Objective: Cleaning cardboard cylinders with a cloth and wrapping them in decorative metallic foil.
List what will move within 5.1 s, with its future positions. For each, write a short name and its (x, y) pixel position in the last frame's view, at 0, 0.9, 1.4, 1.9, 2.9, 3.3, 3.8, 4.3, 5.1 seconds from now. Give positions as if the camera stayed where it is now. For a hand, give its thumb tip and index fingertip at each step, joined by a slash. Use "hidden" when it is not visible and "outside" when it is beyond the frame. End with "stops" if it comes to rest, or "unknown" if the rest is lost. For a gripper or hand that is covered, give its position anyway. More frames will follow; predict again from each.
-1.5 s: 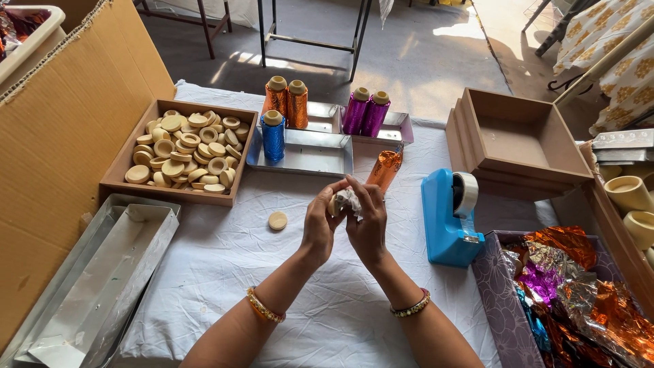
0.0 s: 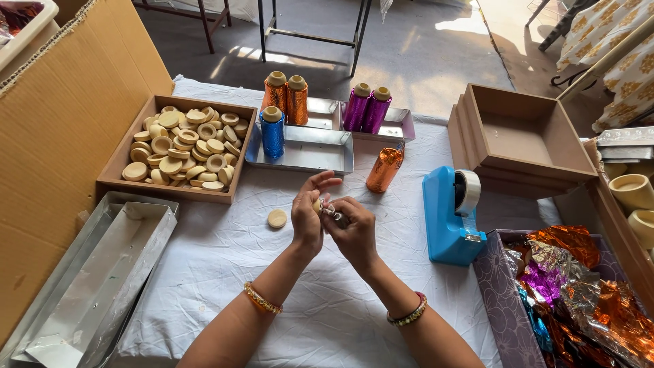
small crumpled white cloth: (332, 212) (335, 210) (326, 201) (331, 207) (321, 205) (336, 218) (337, 198) (313, 200) (321, 196)
left hand: (316, 193)/(332, 177) (322, 187)/(340, 180) (319, 187)/(338, 184) (316, 185)/(336, 174) (313, 188)/(331, 185) (324, 193)/(340, 188) (314, 180)/(334, 176) (296, 184)/(326, 183) (309, 182)/(333, 171)
right hand: (324, 214)/(328, 205) (330, 214)/(326, 207) (324, 215)/(318, 206) (335, 208)/(337, 196) (324, 216)/(316, 204) (338, 211)/(329, 208) (332, 209)/(331, 187) (321, 221)/(314, 199) (329, 216)/(322, 200)

